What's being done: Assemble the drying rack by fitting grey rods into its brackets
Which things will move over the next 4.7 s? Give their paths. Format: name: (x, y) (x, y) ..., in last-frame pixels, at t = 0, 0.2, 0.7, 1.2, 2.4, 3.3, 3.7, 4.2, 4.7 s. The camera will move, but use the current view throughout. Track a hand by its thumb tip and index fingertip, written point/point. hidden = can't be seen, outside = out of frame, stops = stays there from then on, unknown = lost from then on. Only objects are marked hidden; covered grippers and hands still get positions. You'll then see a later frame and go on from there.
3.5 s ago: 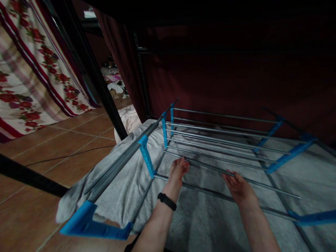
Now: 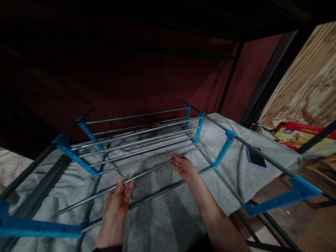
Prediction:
grey metal rod: (143, 174) (145, 173) (146, 172) (156, 169) (159, 168) (160, 170) (157, 169) (161, 170) (162, 169)
left hand: (124, 181)/(125, 182) (122, 182)/(123, 183) (123, 183)/(124, 183) (116, 186)/(117, 184) (102, 189)/(102, 190) (98, 189)/(102, 190) (94, 192)/(96, 193) (95, 193)/(96, 189) (98, 194)/(96, 193)
right hand: (175, 157)/(177, 156) (175, 157)/(177, 156) (176, 158)/(177, 157) (179, 157)/(180, 157) (181, 160)/(181, 158) (178, 163)/(179, 160) (177, 161)/(178, 159) (180, 162)/(181, 161) (186, 159)/(189, 160)

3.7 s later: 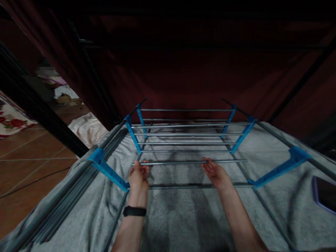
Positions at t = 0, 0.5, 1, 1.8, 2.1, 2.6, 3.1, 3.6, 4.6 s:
grey metal rod: (188, 162) (191, 164) (192, 164) (178, 165) (185, 163) (189, 164) (183, 165) stops
left hand: (139, 163)/(140, 164) (139, 164)/(140, 161) (140, 165)/(140, 164) (172, 165)/(174, 163) (173, 165)/(173, 166) (176, 165)/(177, 163) (174, 170)/(178, 166) (174, 170)/(177, 166) (174, 170)/(174, 168)
right hand: (208, 162)/(210, 160) (211, 164)/(213, 163) (219, 164)/(223, 165) (192, 166)/(192, 164) (197, 163)/(199, 163) (202, 162)/(203, 164) (200, 162)/(200, 162) (201, 161)/(201, 161) (205, 159)/(205, 161)

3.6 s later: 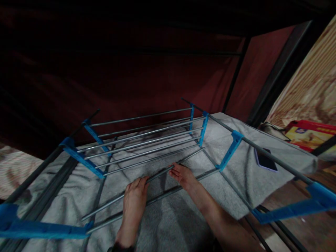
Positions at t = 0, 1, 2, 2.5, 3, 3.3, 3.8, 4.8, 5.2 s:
right hand: (174, 164)/(174, 165) (177, 161)/(178, 163) (182, 159)/(185, 158) (185, 157)/(185, 157) (182, 159)/(185, 157) stops

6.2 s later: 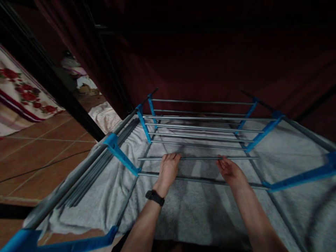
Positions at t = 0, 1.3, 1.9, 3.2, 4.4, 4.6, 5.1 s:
left hand: (175, 162)/(182, 158) (170, 158)/(174, 155) (171, 159)/(174, 156) stops
right hand: (223, 159)/(226, 157) (219, 160)/(221, 159) (216, 162)/(220, 160) (214, 165)/(208, 161) stops

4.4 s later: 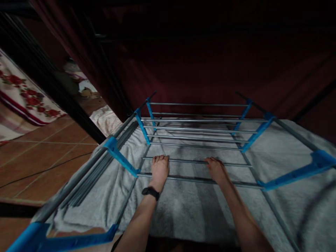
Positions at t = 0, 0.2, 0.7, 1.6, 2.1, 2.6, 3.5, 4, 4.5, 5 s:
grey metal rod: (194, 162) (195, 161) (193, 161) (191, 160) (191, 159) (190, 157) (186, 157) (187, 157) (187, 157) (195, 158)
left hand: (167, 161)/(169, 158) (167, 161)/(170, 159) (169, 161)/(171, 159) (175, 161)/(178, 160) (175, 158)/(177, 157) (174, 157)/(177, 156) (176, 158)/(178, 157) (175, 157)/(178, 155) (174, 156)/(177, 155) (170, 158)/(174, 157)

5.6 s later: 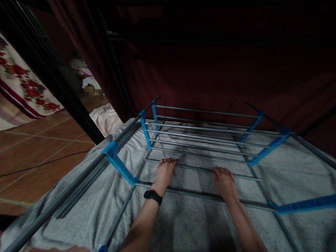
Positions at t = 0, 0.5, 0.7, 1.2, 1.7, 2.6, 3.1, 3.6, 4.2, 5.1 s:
grey metal rod: (197, 168) (189, 158) (194, 162) (194, 161) (193, 161) (189, 161) (188, 162) (187, 165) (204, 166) (199, 167)
left hand: (172, 167)/(177, 164) (174, 161)/(177, 159) (175, 162)/(178, 160) (177, 162)/(176, 160) (175, 161)/(175, 158) (180, 163)/(181, 159) (184, 164)/(182, 161) (187, 168)/(186, 164) (171, 162)/(176, 161) (178, 168)/(184, 166)
right hand: (216, 175)/(211, 171) (227, 166)/(229, 166) (229, 166)/(230, 167) (231, 163)/(233, 167) (244, 165)/(245, 167) (248, 167)/(260, 167) (247, 167)/(260, 168) (218, 165)/(218, 166) (220, 167)/(220, 167) (212, 169)/(215, 171)

